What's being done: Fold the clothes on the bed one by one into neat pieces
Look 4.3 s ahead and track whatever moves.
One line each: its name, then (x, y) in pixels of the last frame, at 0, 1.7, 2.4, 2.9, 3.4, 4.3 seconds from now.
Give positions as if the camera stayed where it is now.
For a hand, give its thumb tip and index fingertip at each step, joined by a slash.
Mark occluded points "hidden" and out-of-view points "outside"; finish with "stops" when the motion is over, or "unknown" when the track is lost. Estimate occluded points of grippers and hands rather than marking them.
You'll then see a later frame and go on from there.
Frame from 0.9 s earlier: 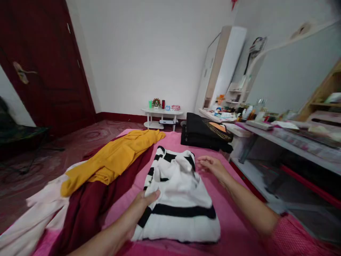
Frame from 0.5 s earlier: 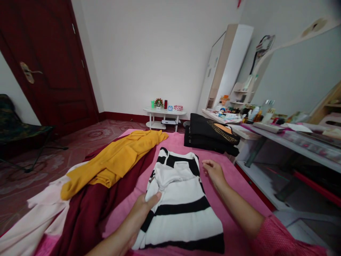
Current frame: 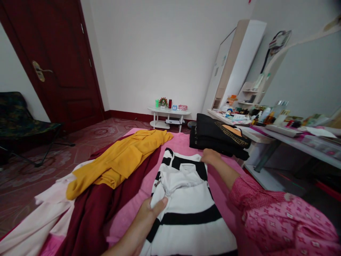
black and white striped sweater: (184, 203) (183, 184) (185, 187) (185, 188) (188, 168) (189, 175)
left hand: (168, 197)/(172, 197) (168, 164)/(165, 162) (192, 206)/(188, 180) (174, 158)/(165, 151) (180, 140)/(172, 131) (191, 174)/(188, 160)

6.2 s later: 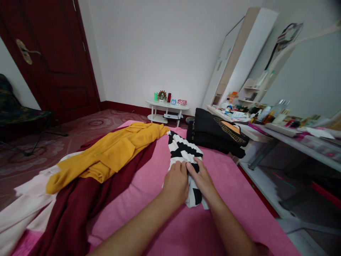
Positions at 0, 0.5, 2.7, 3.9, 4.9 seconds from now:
black and white striped sweater: (185, 160) (187, 161) (238, 186) (238, 194) (238, 194)
mustard yellow top: (109, 153) (109, 153) (109, 153) (109, 153) (122, 146)
left hand: (185, 181)/(188, 165) (209, 208)/(207, 186) (184, 170)/(189, 169) (184, 173)/(188, 171) (117, 141)/(111, 135)
right hand: (190, 163)/(194, 157) (189, 168)/(194, 159) (254, 178)/(255, 171) (220, 168)/(224, 161) (178, 174)/(178, 167)

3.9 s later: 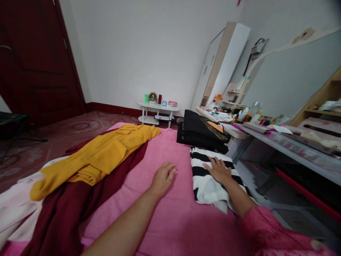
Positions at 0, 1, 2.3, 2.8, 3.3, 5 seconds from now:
mustard yellow top: (99, 155) (114, 147) (153, 170) (159, 172) (157, 172) (157, 172)
maroon garment: (75, 203) (75, 203) (75, 203) (75, 203) (82, 177) (96, 139)
left hand: (175, 169)/(179, 167) (108, 143)/(101, 137) (174, 221)/(177, 194) (119, 175)/(119, 154) (83, 196)/(86, 178) (91, 148)/(86, 148)
right hand: (207, 162)/(211, 156) (169, 171)/(170, 164) unknown

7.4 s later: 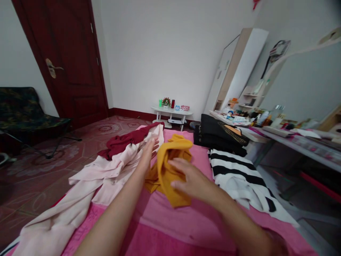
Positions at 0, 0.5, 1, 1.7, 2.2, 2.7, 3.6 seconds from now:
mustard yellow top: (170, 167) (161, 168) (164, 169) (167, 181) (177, 178) (181, 174) (183, 177)
left hand: (154, 141)/(159, 139) (172, 163)/(169, 158) (171, 161)/(169, 157) (164, 154)/(163, 145) (198, 188)/(204, 185) (144, 132)/(139, 126) (147, 146)/(150, 138)

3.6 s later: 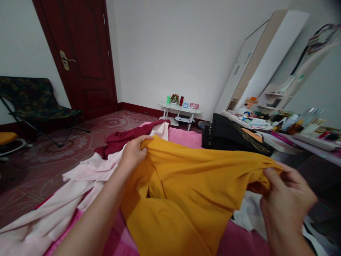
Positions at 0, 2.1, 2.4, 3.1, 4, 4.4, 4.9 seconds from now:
mustard yellow top: (186, 192) (208, 190) (194, 156) (182, 173) (180, 170) (180, 173) (186, 175)
left hand: (146, 149)/(151, 138) (98, 107)/(106, 117) (145, 93)/(146, 94) (155, 211)/(164, 192) (164, 185)/(166, 173) (151, 187)/(163, 179) (110, 183)/(120, 188)

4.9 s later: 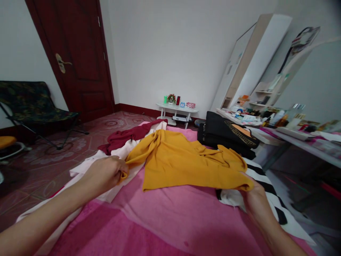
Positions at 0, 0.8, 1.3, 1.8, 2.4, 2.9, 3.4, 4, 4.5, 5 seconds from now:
mustard yellow top: (181, 164) (180, 169) (173, 192) (178, 185) (182, 179) (180, 183) (183, 185) (179, 181) stops
left hand: (116, 172)/(124, 177) (151, 175)/(154, 179) (122, 227)/(123, 231) (175, 165)/(181, 163) (174, 156)/(177, 155) (176, 161)/(178, 159) (177, 165)/(179, 160) (180, 169)/(181, 161) (168, 135)/(167, 137) (168, 134)/(165, 133)
right hand: (235, 177)/(229, 169) (224, 194)/(217, 191) (233, 249)/(223, 246) (201, 171)/(195, 172) (213, 151)/(210, 151) (207, 164)/(211, 163) (225, 162)/(228, 163) (196, 155)/(198, 152) (196, 155)/(197, 152) (197, 155)/(200, 151)

